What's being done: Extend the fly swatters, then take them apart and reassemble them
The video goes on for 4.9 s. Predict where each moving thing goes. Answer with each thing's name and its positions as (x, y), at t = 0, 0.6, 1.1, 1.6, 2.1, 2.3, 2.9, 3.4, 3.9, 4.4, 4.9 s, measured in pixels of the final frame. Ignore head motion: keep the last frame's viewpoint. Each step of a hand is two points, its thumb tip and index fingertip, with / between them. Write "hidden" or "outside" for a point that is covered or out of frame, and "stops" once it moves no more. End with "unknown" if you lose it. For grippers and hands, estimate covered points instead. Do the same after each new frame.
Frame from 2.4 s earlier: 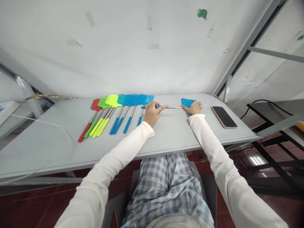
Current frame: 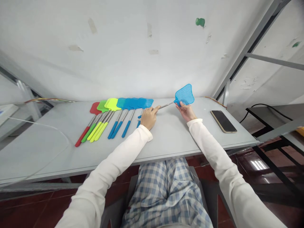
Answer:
blue fly swatter head: (185, 95) (186, 95) (185, 96) (183, 94) (157, 100) (149, 102) (151, 103) (148, 103) (144, 102) stops
telescopic swatter handle with blue grip: (156, 110) (157, 111) (158, 112) (158, 112) (149, 120) (145, 122) (148, 124) (143, 123) (138, 122) stops
blue fly swatter head: (148, 103) (148, 103) (148, 103) (148, 103) (148, 103) (148, 103) (148, 103) (140, 103) stops
telescopic swatter handle with blue grip: (140, 121) (140, 121) (140, 121) (140, 121) (140, 121) (140, 121) (140, 121) (133, 121) (128, 121) stops
blue fly swatter: (132, 117) (132, 117) (132, 117) (132, 117) (132, 117) (132, 117) (132, 117) (127, 116) (125, 114) (125, 117) (125, 117)
right hand: (179, 102)/(181, 101) (179, 102)/(181, 101) (178, 104)/(179, 102) (179, 102)/(175, 104) (181, 100)/(178, 106) (181, 103)/(178, 107) (179, 105)/(182, 104) (179, 106)/(182, 105) (179, 108)/(178, 106) (179, 110)/(175, 110) (176, 112)/(174, 110)

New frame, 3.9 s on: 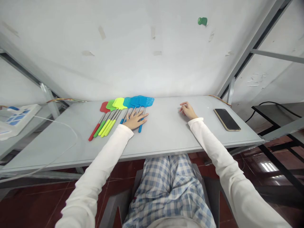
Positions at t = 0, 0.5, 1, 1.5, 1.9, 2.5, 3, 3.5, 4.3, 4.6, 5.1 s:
blue fly swatter head: (148, 101) (147, 102) (147, 102) (147, 102) (156, 102) (185, 102) (187, 103) (188, 100) (191, 98) (190, 99) (189, 98)
telescopic swatter handle with blue grip: (142, 120) (142, 119) (142, 119) (142, 119) (143, 118) (157, 114) (156, 113) (158, 113) stops
left hand: (146, 119)/(147, 114) (167, 119)/(167, 112) (167, 115)/(166, 109) (157, 113)/(155, 106) (149, 112)/(150, 111) (166, 112)/(167, 107) (165, 111)/(166, 109) (166, 110)/(166, 111) (166, 107)/(166, 114) (168, 109)/(168, 111) (172, 111)/(169, 110)
right hand: (181, 106)/(181, 105) (182, 109)/(178, 108) (179, 111)/(177, 109) (179, 111)/(177, 109) (179, 111)/(176, 109) (172, 110)/(168, 108) (172, 109)/(170, 109) (174, 108)/(171, 107) (176, 107)/(172, 106) stops

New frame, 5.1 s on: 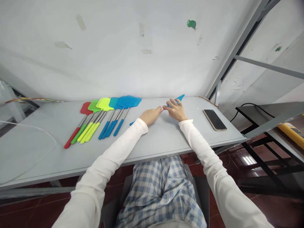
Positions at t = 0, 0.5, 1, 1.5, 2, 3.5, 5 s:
blue fly swatter head: (180, 99) (186, 97) (188, 105) (191, 102) (198, 101) (198, 102) (193, 103)
telescopic swatter handle with blue grip: (151, 115) (146, 112) stops
left hand: (163, 112)/(160, 111) (148, 114)/(144, 114) (151, 113)/(146, 113) (147, 112)/(142, 114) (132, 113)/(127, 115) (130, 113)/(125, 114) (134, 114)/(132, 113)
right hand: (168, 107)/(163, 108) (173, 103)/(169, 104) (163, 111)/(166, 111) (167, 107)/(169, 108) (175, 106)/(176, 107) (175, 106)/(177, 107) (174, 107)/(175, 109)

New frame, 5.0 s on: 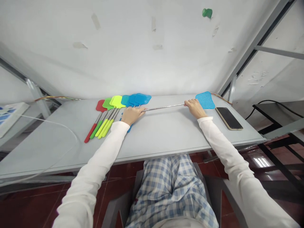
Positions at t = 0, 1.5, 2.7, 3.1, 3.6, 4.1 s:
blue fly swatter head: (205, 100) (195, 108) (183, 106) (187, 100) (195, 107) (198, 104)
left hand: (144, 112)/(142, 110) (151, 113)/(148, 113) (162, 115)/(158, 113) (155, 111)/(152, 111) (153, 108)/(152, 106) (154, 108)/(150, 112)
right hand: (185, 105)/(185, 106) (176, 112)/(180, 113) (164, 112)/(167, 112) (171, 107)/(172, 107) (169, 107)/(170, 107) (169, 109)/(172, 109)

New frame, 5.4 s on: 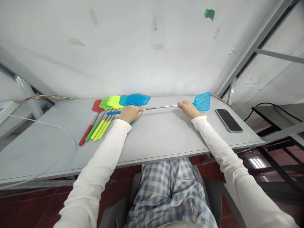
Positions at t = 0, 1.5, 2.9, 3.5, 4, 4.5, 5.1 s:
blue fly swatter head: (202, 102) (197, 102) (188, 108) (186, 104) (181, 91) (178, 92) (196, 103)
telescopic swatter handle with blue grip: (152, 108) (155, 110) (157, 115) (157, 115) (161, 112) (180, 117) (204, 120)
blue fly swatter head: (143, 99) (143, 99) (143, 99) (143, 99) (143, 99) (143, 99) (162, 101)
telescopic swatter handle with blue grip: (132, 122) (132, 122) (132, 122) (132, 122) (132, 122) (132, 122) (142, 115)
left hand: (141, 111)/(139, 110) (146, 114)/(143, 115) (159, 115)/(155, 117) (160, 117)/(155, 114) (161, 114)/(160, 112) (158, 113)/(159, 111) (147, 112)/(148, 110)
right hand: (178, 106)/(179, 108) (178, 106)/(178, 108) (167, 114)/(169, 113) (170, 111)/(170, 110) (169, 106)/(172, 103) (176, 107)/(179, 107) (198, 112)/(201, 112)

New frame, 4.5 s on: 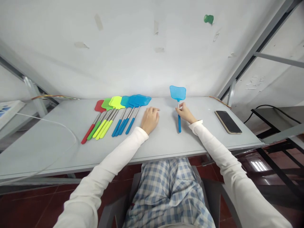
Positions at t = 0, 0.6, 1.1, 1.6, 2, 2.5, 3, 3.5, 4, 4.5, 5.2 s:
blue fly swatter head: (178, 93) (195, 104) stops
telescopic swatter handle with blue grip: (179, 118) (204, 121) (202, 118) stops
blue fly swatter head: (144, 100) (162, 102) (180, 108) (183, 112) (185, 111) (184, 117) (178, 116) (177, 109) (175, 111) stops
telescopic swatter handle with blue grip: (133, 120) (142, 115) (148, 116) (149, 118) (148, 118) (141, 118) stops
left hand: (158, 114)/(159, 112) (147, 113)/(149, 110) (157, 116)/(158, 112) (161, 119)/(160, 118) (158, 116)/(157, 115) (154, 115)/(153, 114) (156, 117)/(155, 116) (156, 118)/(159, 114) stops
right hand: (176, 108)/(178, 108) (197, 113)/(201, 113) (169, 116)/(169, 113) (166, 118)/(168, 115) (173, 112)/(170, 113) (171, 112)/(173, 112) (171, 120)/(174, 109) (174, 111)/(174, 107) (176, 110)/(171, 110) stops

